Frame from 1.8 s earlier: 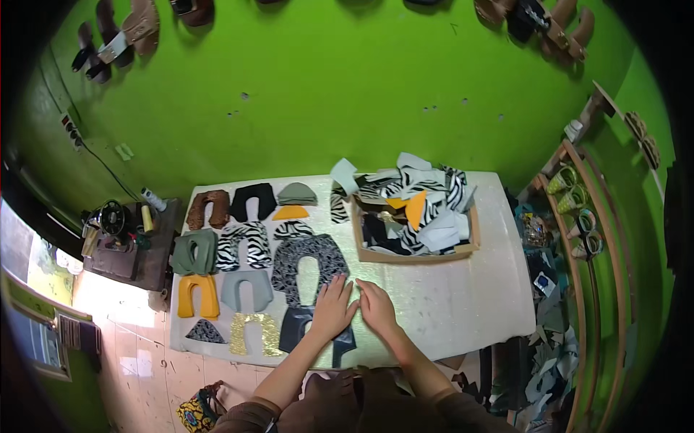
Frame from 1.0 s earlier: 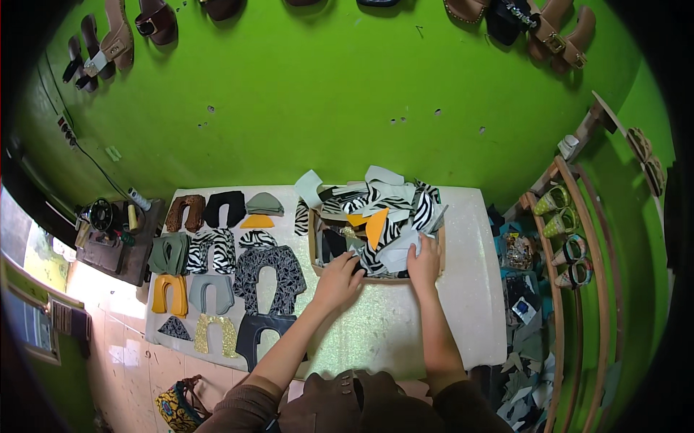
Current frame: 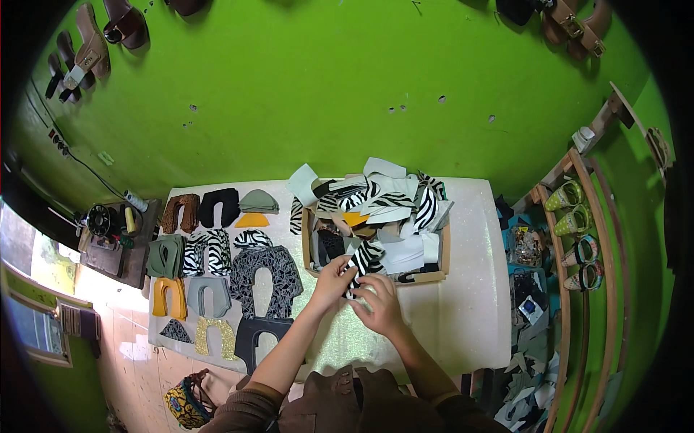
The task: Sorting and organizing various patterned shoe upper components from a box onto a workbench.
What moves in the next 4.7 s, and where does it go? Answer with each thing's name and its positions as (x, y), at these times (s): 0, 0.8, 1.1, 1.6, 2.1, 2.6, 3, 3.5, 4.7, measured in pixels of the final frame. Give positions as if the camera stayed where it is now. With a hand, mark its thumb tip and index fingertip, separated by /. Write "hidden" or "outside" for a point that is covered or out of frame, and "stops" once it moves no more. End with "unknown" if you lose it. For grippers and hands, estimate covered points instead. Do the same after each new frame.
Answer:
zebra-print U-shaped upper: (367, 258) (353, 279) (340, 273) (270, 262) (217, 239) (214, 239) (212, 238) stops
grey U-shaped upper: (403, 253) (403, 253) (403, 253) (403, 253) (403, 253) (403, 253) (403, 253) (403, 253) (390, 241)
left hand: (356, 267)/(359, 260) (346, 289)/(344, 287) (322, 285)/(329, 293) (248, 274)/(262, 274) (201, 254)/(201, 254) (206, 256)/(199, 244) (213, 262)/(206, 248) (264, 268)/(263, 251) (355, 258)/(354, 246)
right hand: (355, 302)/(356, 287) (365, 285)/(366, 275) (362, 287)/(363, 278) (286, 292)/(283, 280) (241, 258)/(246, 247) (230, 258)/(231, 248) (224, 264)/(224, 251) (268, 271)/(267, 259) (398, 250)/(397, 239)

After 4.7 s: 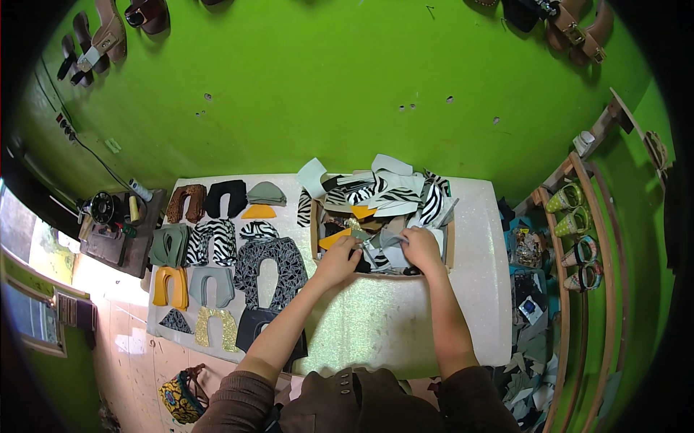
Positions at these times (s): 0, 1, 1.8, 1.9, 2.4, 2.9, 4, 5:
grey U-shaped upper: (395, 235) (381, 238) (380, 240) (378, 239) (368, 231) (359, 222) (212, 272) (209, 272)
left hand: (360, 251)/(359, 240) (358, 239)/(373, 241) (350, 238)/(362, 204) (348, 237)/(369, 207) (355, 242)/(389, 229) (337, 248)/(343, 232) (208, 289)/(215, 284) (198, 287)/(194, 272)
right hand: (403, 245)/(402, 235) (397, 229)/(389, 220) (393, 237)/(401, 219) (390, 234)/(399, 211) (367, 244)/(362, 221) (382, 220)/(380, 218) (235, 282)/(232, 273) (239, 282)/(237, 265)

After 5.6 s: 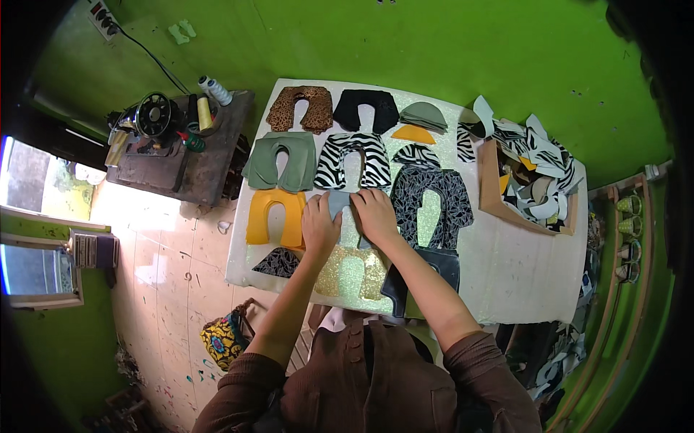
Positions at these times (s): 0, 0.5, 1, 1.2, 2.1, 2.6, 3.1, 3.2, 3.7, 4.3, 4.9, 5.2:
grey U-shaped upper: hidden hidden hidden hidden (545, 209) (532, 208) (550, 184) (542, 171) (541, 175) (502, 206) (387, 202) (352, 200)
left hand: (339, 214)/(326, 192) (347, 226)/(336, 203) (378, 245)/(371, 221) (411, 258)/(407, 235) (516, 240)/(518, 218) (525, 212)/(525, 197) (543, 179)/(537, 175) (534, 167)/(530, 166) (515, 178)/(520, 177) (478, 227)/(477, 197) (354, 217)/(361, 201) (314, 208)/(329, 199)
right hand: (359, 208)/(354, 194) (356, 226)/(359, 203) (388, 248)/(387, 226) (421, 259)/(421, 237) (520, 247)/(522, 231) (541, 203)/(536, 197) (545, 197)/(541, 190) (550, 195)/(548, 190) (552, 195)/(543, 182) (509, 232)/(499, 215) (410, 230)/(401, 213) (380, 224)/(374, 209)

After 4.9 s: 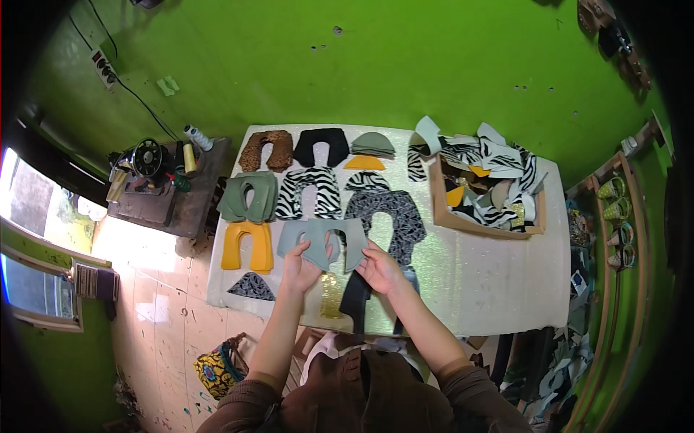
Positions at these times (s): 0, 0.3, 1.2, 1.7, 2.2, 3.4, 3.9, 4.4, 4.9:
grey U-shaped upper: (334, 225) (309, 227) stops
zebra-print half-moon piece: hidden hidden hidden hidden (486, 215) (479, 214) (483, 200) (454, 186) (451, 186)
left hand: (309, 241)/(316, 228) (278, 237)/(292, 228) (286, 243)/(280, 227) (322, 275)/(334, 253) (412, 268)/(429, 242) (465, 224)/(474, 204) (478, 206)/(473, 191) (449, 194)/(446, 189) (445, 197)/(443, 191)
right hand: (363, 250)/(355, 236) (339, 248)/(334, 236) (353, 247)/(353, 232) (357, 272)/(350, 258) (434, 267)/(434, 262) (493, 216)/(493, 207) (503, 197)/(502, 180) (471, 225)/(474, 215) (497, 205)/(499, 201)

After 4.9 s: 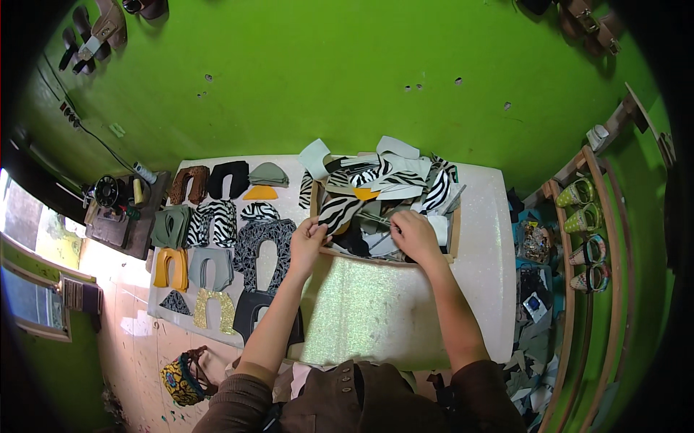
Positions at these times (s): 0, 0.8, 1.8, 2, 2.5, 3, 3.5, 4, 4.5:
zebra-print half-moon piece: (338, 212) (355, 244) (282, 234) (267, 220) (271, 211) (266, 211) (259, 210) stops
zebra-print half-moon piece: (437, 193) (437, 193) (437, 193) (437, 193) (437, 193) (437, 193) (437, 193) (437, 193) (424, 206)
left hand: (325, 225)/(326, 219) (334, 246)/(344, 242) (267, 244)/(270, 229) (257, 234)/(255, 214) (254, 214)/(256, 202) (260, 226)/(259, 214) (263, 224)/(265, 210) (371, 222)/(376, 211) (404, 226)/(405, 210)
right hand: (395, 230)/(396, 225) (379, 253)/(379, 250) (290, 234)/(290, 221) (277, 218)/(278, 207) (281, 209)/(281, 201) (273, 223)/(271, 214) (270, 226)/(267, 217) (385, 216)/(387, 214) (411, 226)/(420, 219)

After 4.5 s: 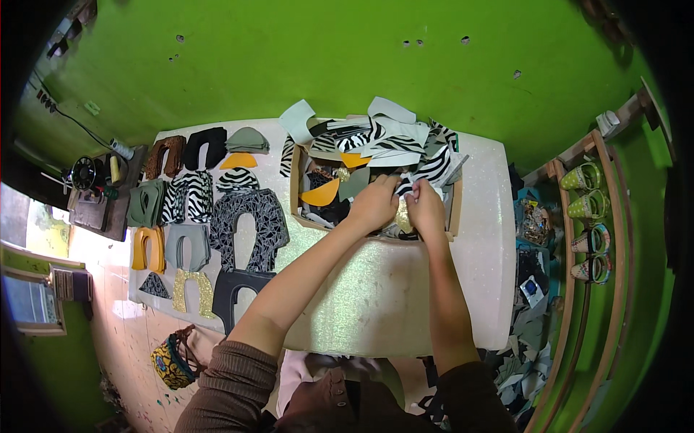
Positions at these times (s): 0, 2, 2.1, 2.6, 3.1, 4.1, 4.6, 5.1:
zebra-print half-moon piece: (421, 175) (242, 183) (240, 182) stops
zebra-print half-moon piece: (397, 144) (397, 144) (397, 144) (397, 144) (397, 144) (390, 147) (379, 173) (370, 170)
left hand: (397, 197)/(398, 179) (229, 185)/(232, 178) (230, 184)/(232, 177) (238, 195)/(237, 183) (283, 185)/(281, 180) (357, 168)/(355, 165) (371, 177)/(368, 169) (357, 177)/(354, 172)
right hand: (405, 197)/(415, 190) (259, 186)/(259, 181) (255, 188)/(255, 180) (247, 194)/(245, 181) (292, 194)/(290, 184) (390, 154)/(406, 142) (387, 177)/(386, 169) (442, 159)/(444, 146)

